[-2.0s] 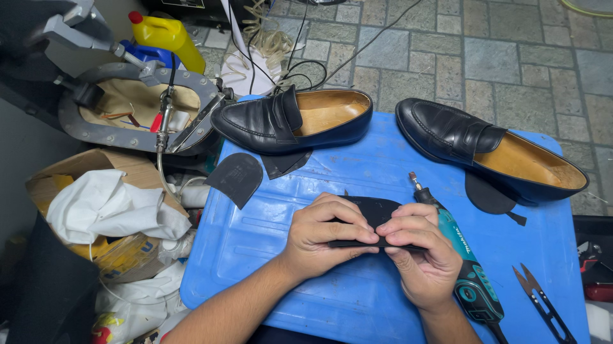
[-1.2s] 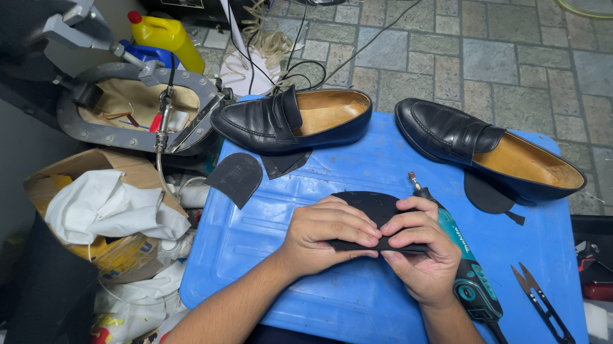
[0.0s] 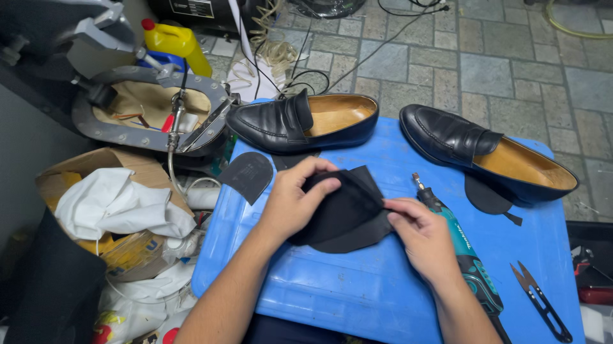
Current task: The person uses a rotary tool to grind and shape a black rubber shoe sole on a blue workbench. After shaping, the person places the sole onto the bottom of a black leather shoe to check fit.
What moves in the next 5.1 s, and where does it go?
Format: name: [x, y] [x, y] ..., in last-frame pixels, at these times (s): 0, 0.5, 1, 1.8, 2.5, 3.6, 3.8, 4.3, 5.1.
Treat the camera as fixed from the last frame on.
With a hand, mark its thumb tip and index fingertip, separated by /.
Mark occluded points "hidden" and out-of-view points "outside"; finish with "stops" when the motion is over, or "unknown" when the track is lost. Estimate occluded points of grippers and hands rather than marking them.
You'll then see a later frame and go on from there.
black rubber half sole: [340, 205] [314, 219] [311, 214] [303, 213] [299, 220] [436, 226] [443, 205] [356, 200] [367, 207]
black leather loafer: [303, 123] [303, 123] [303, 123] [303, 123] [304, 124] [305, 211] [319, 255] [330, 266] [316, 263]
black leather loafer: [485, 154] [485, 154] [493, 143] [488, 157] [481, 187] stops
left hand: [337, 182]/[335, 171] [285, 277]/[294, 262] [312, 228]/[271, 175] [302, 216]/[279, 185] [286, 97]/[247, 88] [279, 114]/[294, 119] [297, 159]/[313, 166] [299, 153]/[318, 169] [316, 264]/[319, 201]
right hand: [388, 214]/[382, 200] [485, 187]/[506, 164] [502, 166]/[515, 162] [500, 176]/[507, 170] [393, 218]/[411, 223] [461, 235]/[446, 198] [400, 226]/[398, 187] [373, 217]/[366, 195] [379, 233]/[378, 209]

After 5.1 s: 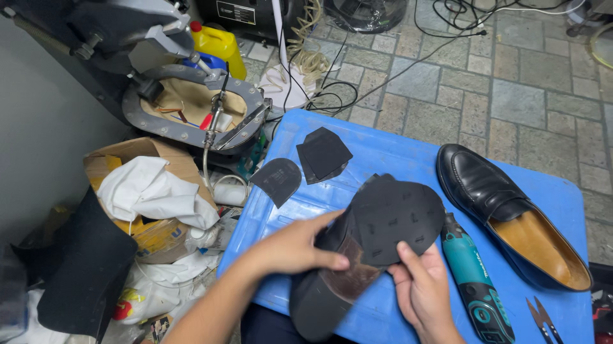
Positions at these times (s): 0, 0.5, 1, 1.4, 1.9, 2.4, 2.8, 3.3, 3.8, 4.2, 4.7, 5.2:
black rubber half sole: [395, 220] [388, 261] [378, 266] [371, 266] [362, 283] [366, 284] [362, 289] stops
black leather loafer: [343, 268] [335, 239] [328, 236] [330, 234] [348, 222] [369, 217] [362, 221] stops
left hand: [345, 268]/[349, 210] [352, 224]/[360, 211] [359, 250]/[357, 217] [339, 252]/[309, 243] [347, 246]/[316, 208] [368, 268]/[329, 205] [363, 270]/[327, 189] [356, 261]/[319, 193] [358, 252]/[325, 190] [359, 254]/[328, 193] [357, 257]/[326, 195] [355, 260]/[327, 201]
right hand: [404, 245]/[404, 222] [371, 283]/[385, 259] [355, 338]/[339, 339] [363, 233]/[369, 221] [377, 246]/[382, 239] [393, 257]/[401, 250] [389, 261]/[398, 254] [375, 262]/[391, 237] [366, 251]/[382, 205] [366, 254]/[385, 206] [374, 257]/[379, 209] [366, 260]/[378, 211]

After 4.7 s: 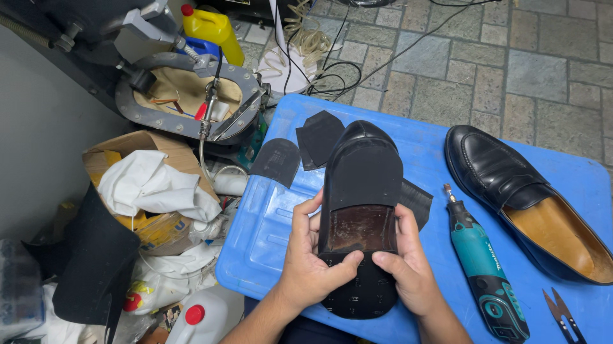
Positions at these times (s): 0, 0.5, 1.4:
right hand: [377, 254]/[384, 201] [369, 258]/[382, 204] [373, 252]/[376, 215]

